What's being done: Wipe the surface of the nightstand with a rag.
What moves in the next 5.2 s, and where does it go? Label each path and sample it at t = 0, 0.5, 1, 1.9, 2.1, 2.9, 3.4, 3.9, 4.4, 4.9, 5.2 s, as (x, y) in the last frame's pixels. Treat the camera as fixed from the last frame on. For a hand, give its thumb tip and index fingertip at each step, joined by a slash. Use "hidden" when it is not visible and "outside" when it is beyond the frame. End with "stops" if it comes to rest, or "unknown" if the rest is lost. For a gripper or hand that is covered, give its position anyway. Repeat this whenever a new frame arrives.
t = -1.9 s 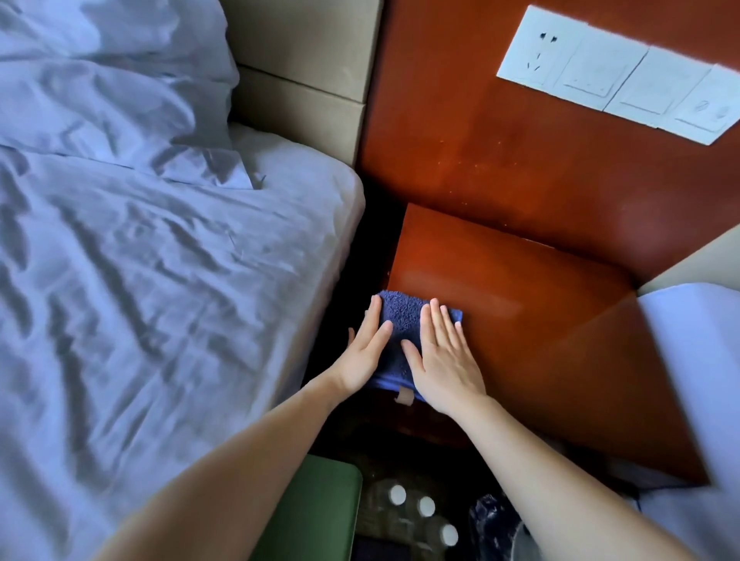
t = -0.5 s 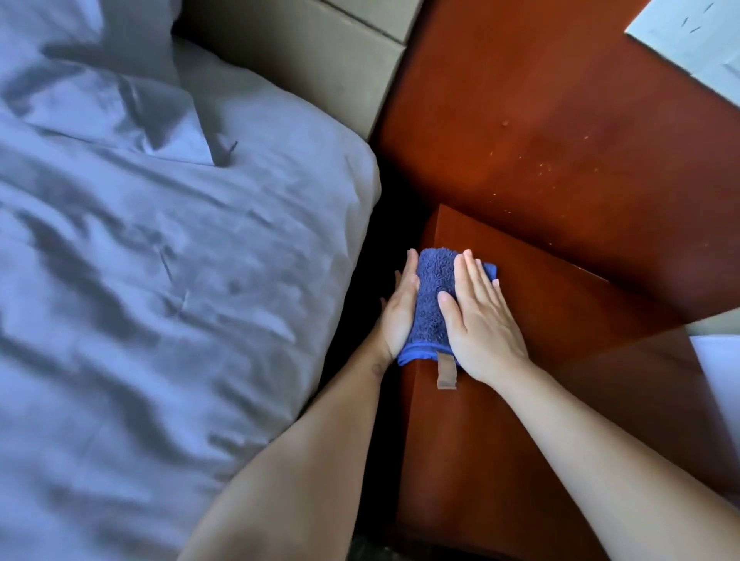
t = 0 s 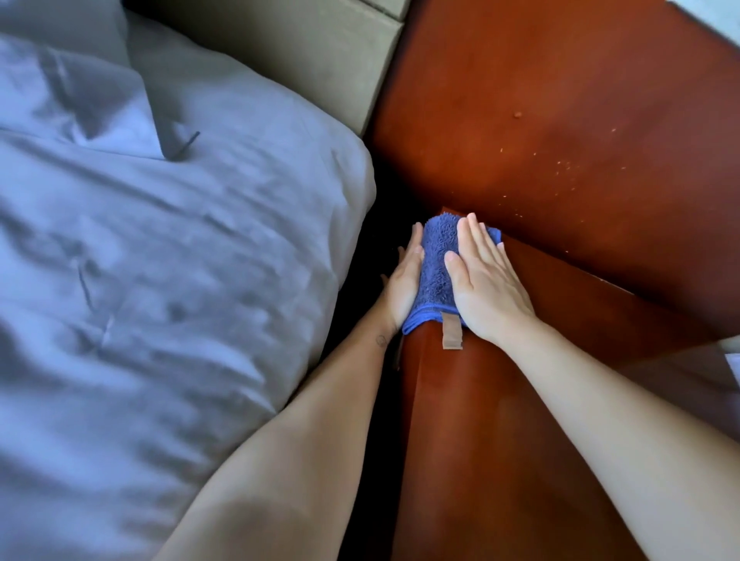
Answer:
blue folded rag: (439, 275) (437, 274) (417, 322) (390, 508) outside outside outside outside outside outside outside
right hand: (451, 251)/(465, 214) (448, 262)/(464, 226) (425, 317)/(445, 270) (400, 531)/(430, 433) outside/(446, 479) outside outside outside outside outside outside

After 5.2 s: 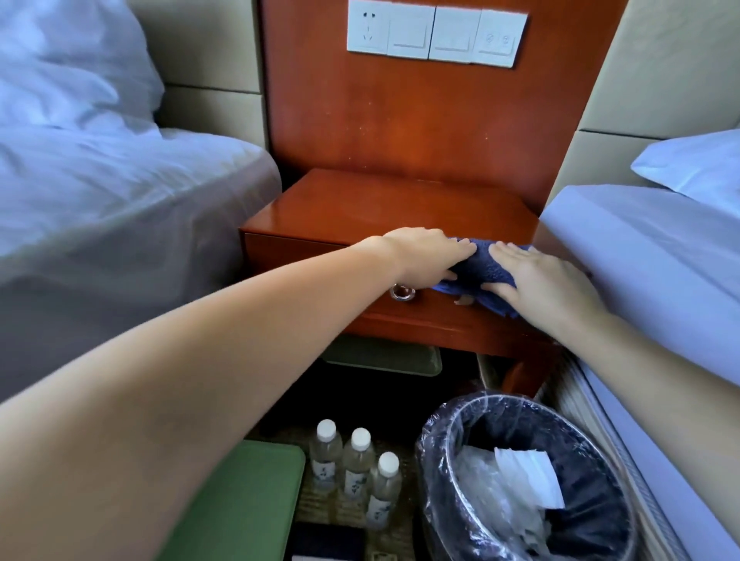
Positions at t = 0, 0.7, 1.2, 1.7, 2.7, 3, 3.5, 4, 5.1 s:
blue folded rag: (478, 272) (300, 339) (287, 361) (272, 314) (334, 322) (395, 331) (516, 352) (501, 349) (300, 277)
left hand: (452, 272)/(463, 248) (258, 313)/(296, 299) (250, 368)/(274, 337) (244, 296)/(248, 289) (292, 350)/(316, 302) (350, 364)/(378, 309) (474, 367)/(508, 324) (450, 358)/(492, 324) (277, 301)/(283, 252)
right hand: (484, 281)/(490, 246) (288, 341)/(307, 318) (310, 342)/(303, 341) (314, 310)/(302, 302) (362, 342)/(348, 298) (429, 356)/(413, 308) (556, 392)/(535, 334) (528, 391)/(520, 336) (300, 304)/(316, 254)

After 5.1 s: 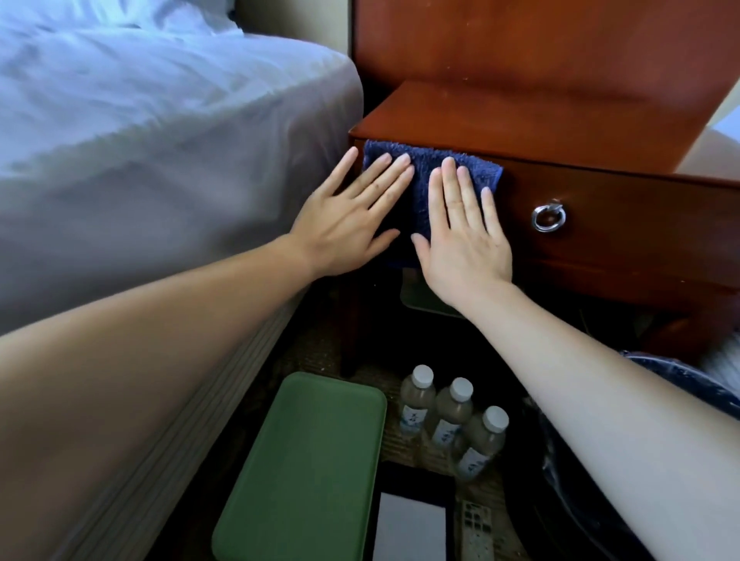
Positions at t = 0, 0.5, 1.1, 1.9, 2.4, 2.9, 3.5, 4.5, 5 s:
blue folded rag: (421, 197) (436, 176) (567, 168) (732, 175) (701, 150) (666, 136) (659, 132) (674, 146) outside
left hand: (391, 226)/(402, 165) (419, 188)/(419, 124) (581, 166)/(569, 116) outside/(735, 129) outside/(714, 117) (724, 122)/(679, 107) (726, 115)/(672, 102) outside/(691, 113) outside
right hand: (418, 231)/(446, 166) (432, 186)/(466, 123) (593, 137)/(599, 121) outside (726, 131)/(703, 144) (683, 122)/(666, 133) (674, 120)/(666, 131) (689, 144)/(651, 151) unknown

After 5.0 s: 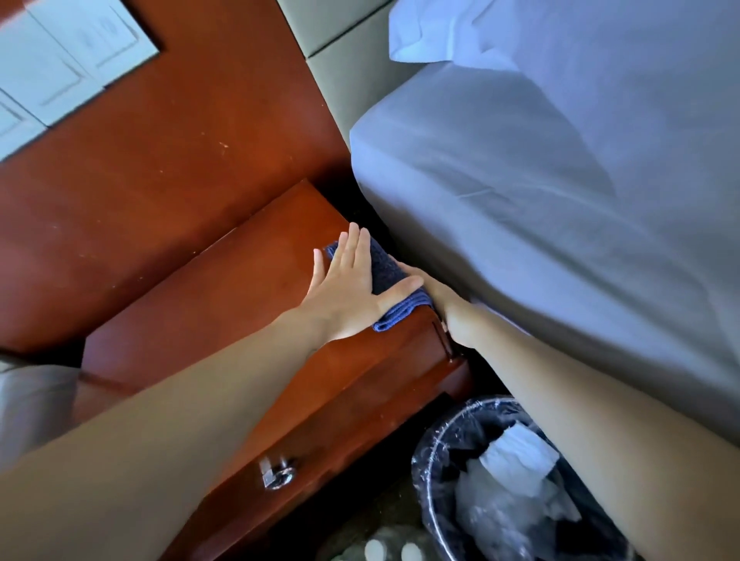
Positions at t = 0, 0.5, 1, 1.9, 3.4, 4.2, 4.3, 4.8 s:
blue folded rag: (385, 281) (414, 338) (387, 335) (118, 420) (274, 244) (111, 347) (100, 358) (102, 392)
left hand: (419, 281)/(367, 227) (443, 366)/(393, 270) (388, 361)/(368, 283) (84, 437)/(96, 382) (265, 247)/(247, 217) (100, 361)/(92, 325) (92, 371)/(80, 335) (105, 422)/(81, 362)

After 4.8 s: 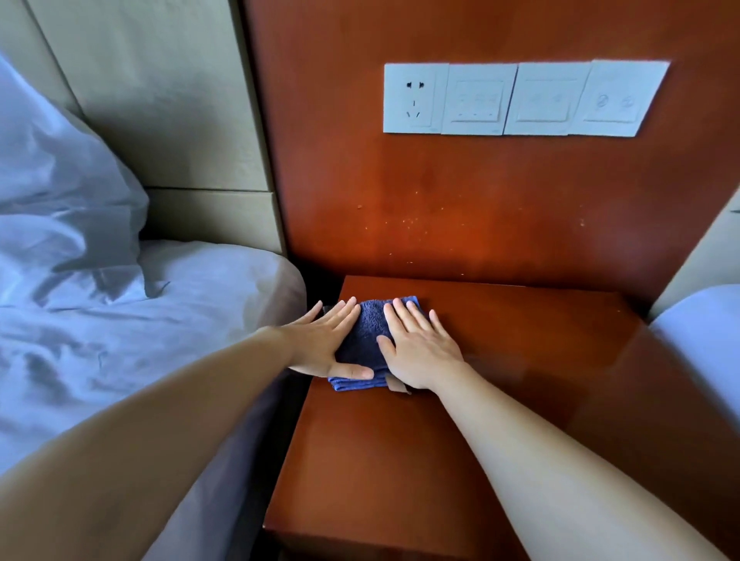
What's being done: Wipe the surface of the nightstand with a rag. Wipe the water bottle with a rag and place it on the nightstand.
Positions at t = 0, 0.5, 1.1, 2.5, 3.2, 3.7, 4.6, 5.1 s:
blue folded rag: (369, 342) (522, 349) (592, 318) (490, 435) (513, 442) stops
left hand: (371, 375)/(361, 302) (539, 384)/(507, 309) (618, 346)/(584, 285) (489, 494)/(472, 372) outside/(440, 471) outside outside outside
right hand: (381, 332)/(388, 299) (537, 339)/(538, 306) (611, 311)/(612, 286) (502, 425)/(517, 378) outside/(498, 470) outside outside outside

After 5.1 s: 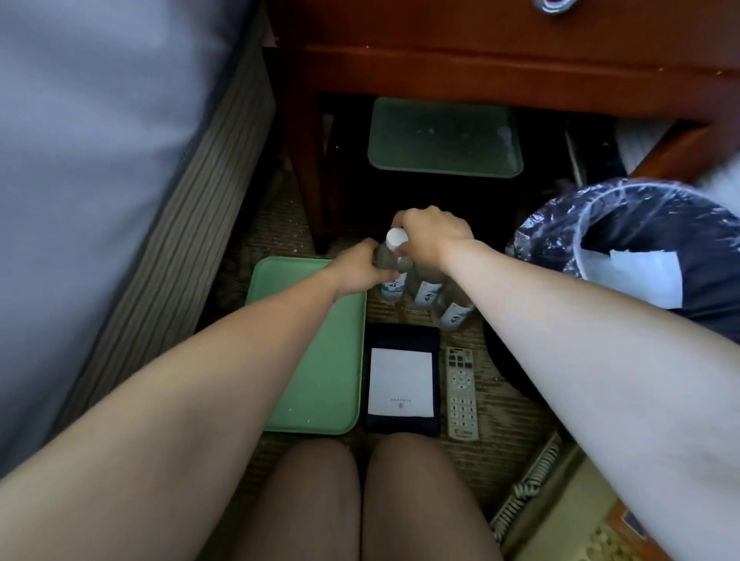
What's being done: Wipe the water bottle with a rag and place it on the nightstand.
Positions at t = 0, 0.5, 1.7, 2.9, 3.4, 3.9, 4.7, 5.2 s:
clear water bottle with white cap: (393, 268) (379, 217) outside outside outside outside outside outside
left hand: (399, 278)/(384, 254) (395, 244)/(367, 198) outside outside outside outside outside outside
right hand: (403, 249)/(396, 227) (385, 166)/(384, 153) unknown

